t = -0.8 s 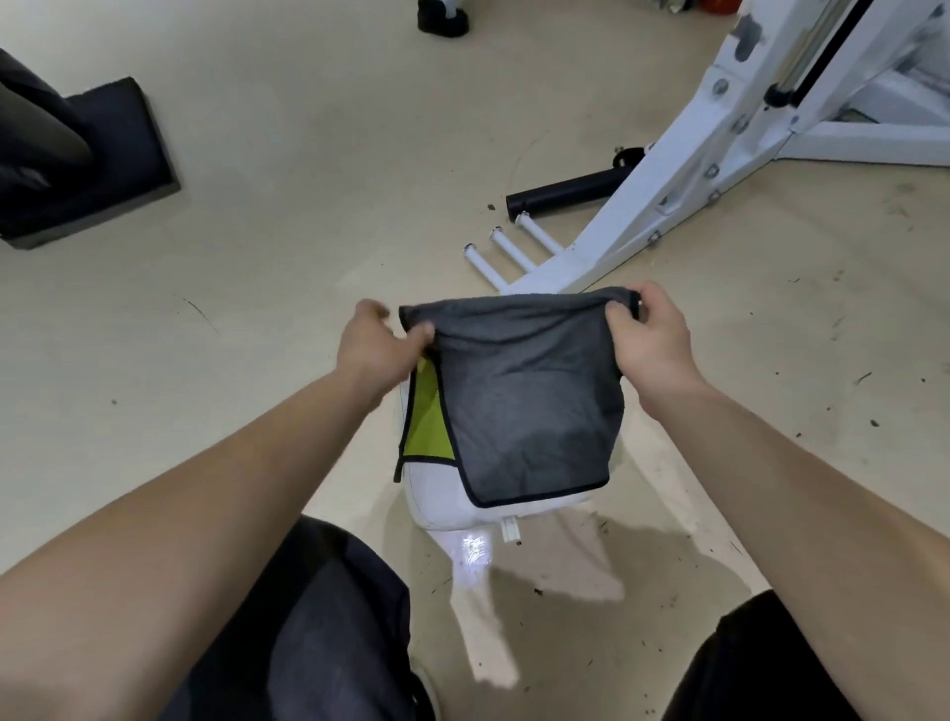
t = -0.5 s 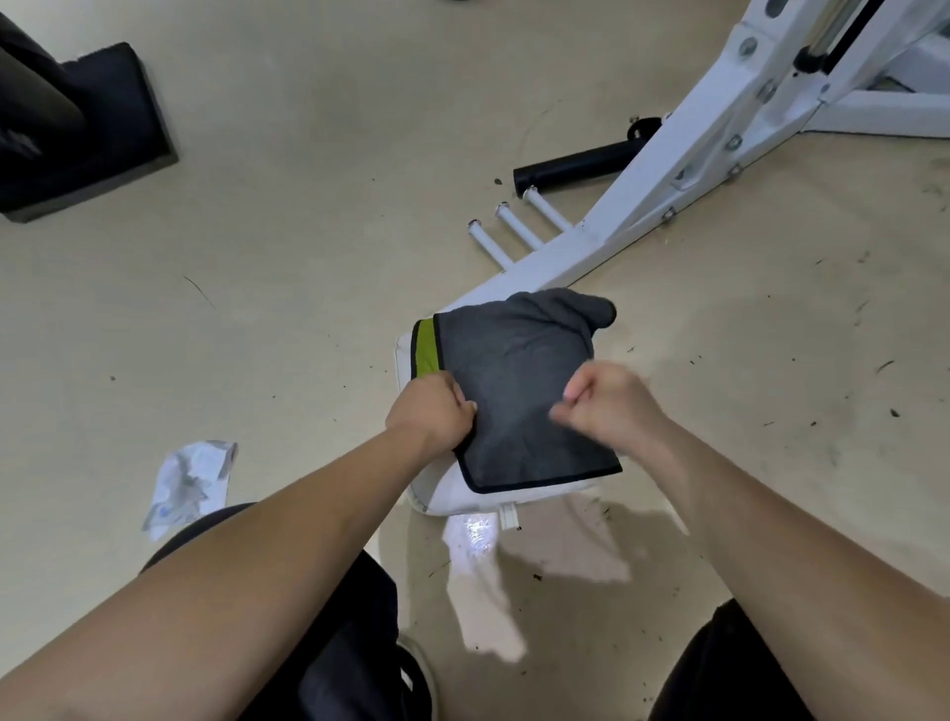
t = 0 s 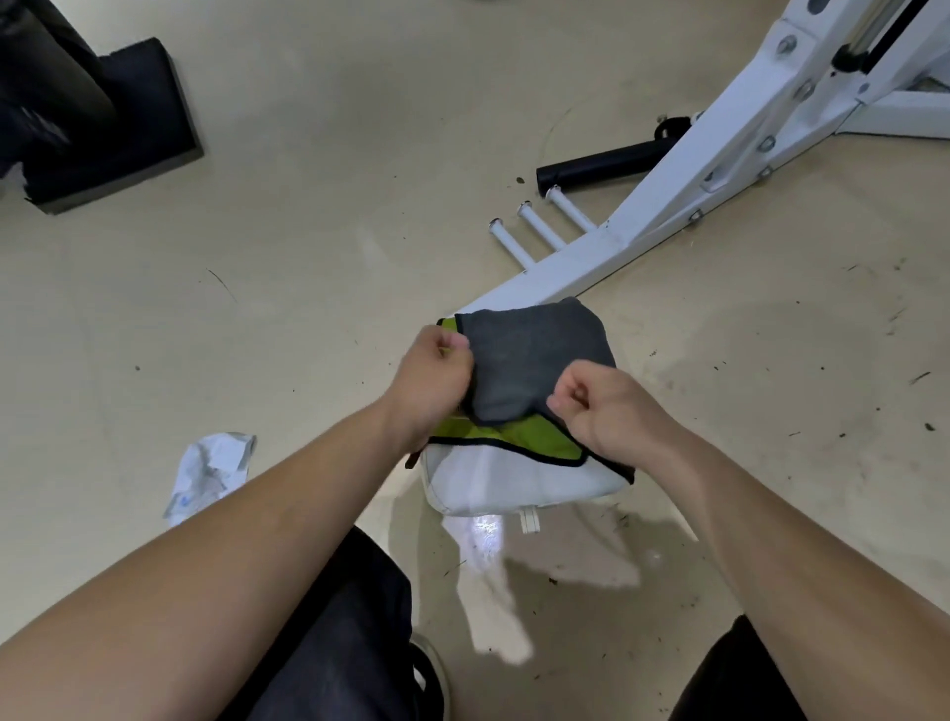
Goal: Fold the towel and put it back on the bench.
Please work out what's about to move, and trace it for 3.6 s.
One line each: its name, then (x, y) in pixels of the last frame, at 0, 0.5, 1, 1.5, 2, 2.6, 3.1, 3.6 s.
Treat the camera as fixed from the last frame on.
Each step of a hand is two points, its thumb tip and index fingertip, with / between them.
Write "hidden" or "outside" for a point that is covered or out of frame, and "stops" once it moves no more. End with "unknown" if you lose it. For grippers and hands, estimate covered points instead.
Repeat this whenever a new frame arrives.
gray and green towel with black trim: (522, 382) (529, 387) (551, 325) (531, 349) (529, 437) (517, 420) (603, 419) (590, 414)
left hand: (454, 357)/(458, 348) (456, 406)/(416, 399) (502, 281)/(512, 280) (428, 365)/(423, 322) (415, 410)/(428, 423) (443, 402)/(434, 405) (635, 371)/(603, 387) (552, 421)/(523, 400)
right hand: (550, 399)/(564, 408) (613, 428)/(636, 448) (602, 394)/(621, 387) (651, 387)/(629, 391) (594, 378)/(573, 357) (593, 397)/(587, 383) (655, 379)/(654, 414) (641, 399)/(642, 423)

